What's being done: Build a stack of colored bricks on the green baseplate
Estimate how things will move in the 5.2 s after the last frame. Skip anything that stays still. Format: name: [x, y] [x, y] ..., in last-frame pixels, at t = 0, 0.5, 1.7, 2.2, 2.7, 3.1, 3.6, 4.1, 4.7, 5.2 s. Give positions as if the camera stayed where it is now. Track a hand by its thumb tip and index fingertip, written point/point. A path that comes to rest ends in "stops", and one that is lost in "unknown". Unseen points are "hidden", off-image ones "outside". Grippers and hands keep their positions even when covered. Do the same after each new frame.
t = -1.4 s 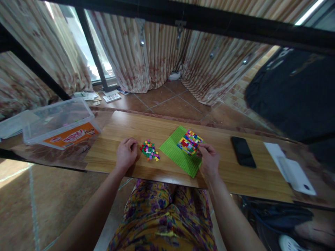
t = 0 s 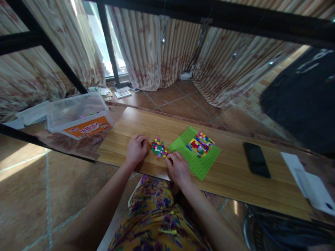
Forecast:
small yellow brick: [167, 158] [176, 157] [208, 149] hidden hidden hidden hidden hidden hidden hidden
small purple brick: [168, 156] [168, 156] [168, 156] [168, 156] [168, 156] [169, 155] [193, 153] [205, 149] stops
right hand: [167, 159]/[165, 161] [177, 159]/[174, 160] [209, 149]/[210, 150] [210, 150]/[210, 150] [176, 157]/[173, 155] [170, 155]/[166, 156] [193, 155]/[192, 153] [207, 151]/[205, 149] [208, 150]/[206, 148] [208, 148]/[206, 149]

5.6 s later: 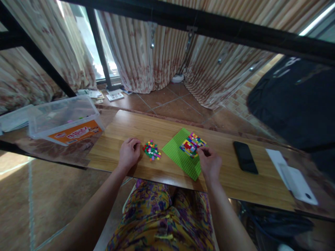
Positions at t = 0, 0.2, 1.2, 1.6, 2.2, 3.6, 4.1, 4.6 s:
small yellow brick: [158, 158] [158, 158] [158, 158] [158, 158] [158, 159] [179, 159] [201, 151] [200, 147]
right hand: [199, 149]/[198, 150] [199, 149]/[198, 150] [201, 154]/[199, 154] [166, 162]/[162, 162] [160, 161]/[157, 163] [180, 160]/[178, 161] [201, 153]/[200, 149] [199, 151]/[197, 145]

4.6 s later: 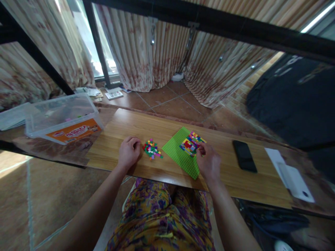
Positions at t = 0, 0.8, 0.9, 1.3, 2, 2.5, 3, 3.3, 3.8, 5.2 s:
small green brick: [162, 156] [162, 156] [162, 156] [162, 156] [161, 157] [180, 158] [201, 152] [200, 150] [202, 148] hidden
right hand: [199, 150]/[197, 144] [200, 146]/[202, 145] [200, 146]/[201, 145] [204, 147]/[203, 146] [161, 158]/[160, 157] [180, 159]/[179, 158] [202, 153]/[201, 152] [200, 150]/[200, 150] [204, 149]/[202, 148] [165, 157]/[162, 156]

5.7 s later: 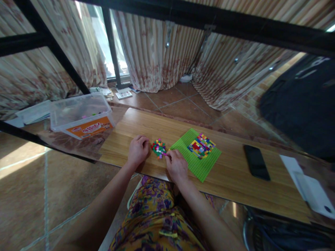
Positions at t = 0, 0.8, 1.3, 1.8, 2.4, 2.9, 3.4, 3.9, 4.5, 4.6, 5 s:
small magenta brick: [166, 155] [168, 155] [204, 153] [206, 150] [209, 151] [206, 149] [206, 149] [205, 149] hidden hidden hidden
right hand: [167, 156]/[165, 157] [170, 156]/[167, 158] [205, 154]/[204, 154] [206, 151]/[204, 151] [210, 152]/[210, 150] [207, 149]/[206, 151] [206, 149]/[206, 150] [207, 149]/[207, 151] [170, 153]/[167, 151] [169, 152]/[166, 152] [173, 156]/[169, 158]

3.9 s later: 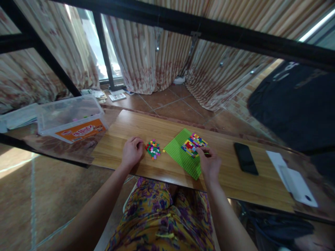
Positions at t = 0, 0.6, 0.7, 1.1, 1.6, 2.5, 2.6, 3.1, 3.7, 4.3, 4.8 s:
small yellow brick: [164, 151] [163, 151] [163, 151] [167, 154] [196, 155] [199, 151] [199, 151] hidden hidden hidden hidden
small green brick: hidden hidden hidden hidden hidden hidden hidden [159, 152] [159, 152] [158, 152] [183, 158]
right hand: [199, 148]/[200, 150] [164, 153]/[161, 152] [163, 152]/[161, 153] [167, 156]/[164, 158] [198, 155]/[196, 155] [200, 151]/[200, 152] [200, 152]/[199, 153] [201, 153]/[201, 153] [163, 157]/[160, 156] [158, 152]/[155, 153] [184, 157]/[182, 155]

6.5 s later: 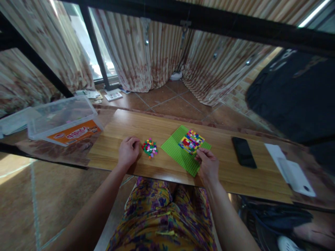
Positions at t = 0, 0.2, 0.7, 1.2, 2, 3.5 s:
small pink brick: [156, 152] [156, 152] [156, 152] [155, 152] [182, 155] [193, 148]
right hand: [197, 150]/[199, 149] [197, 151]/[199, 150] [172, 156]/[170, 156] [155, 154]/[152, 154] [183, 157]/[180, 155] [195, 149]/[195, 149]

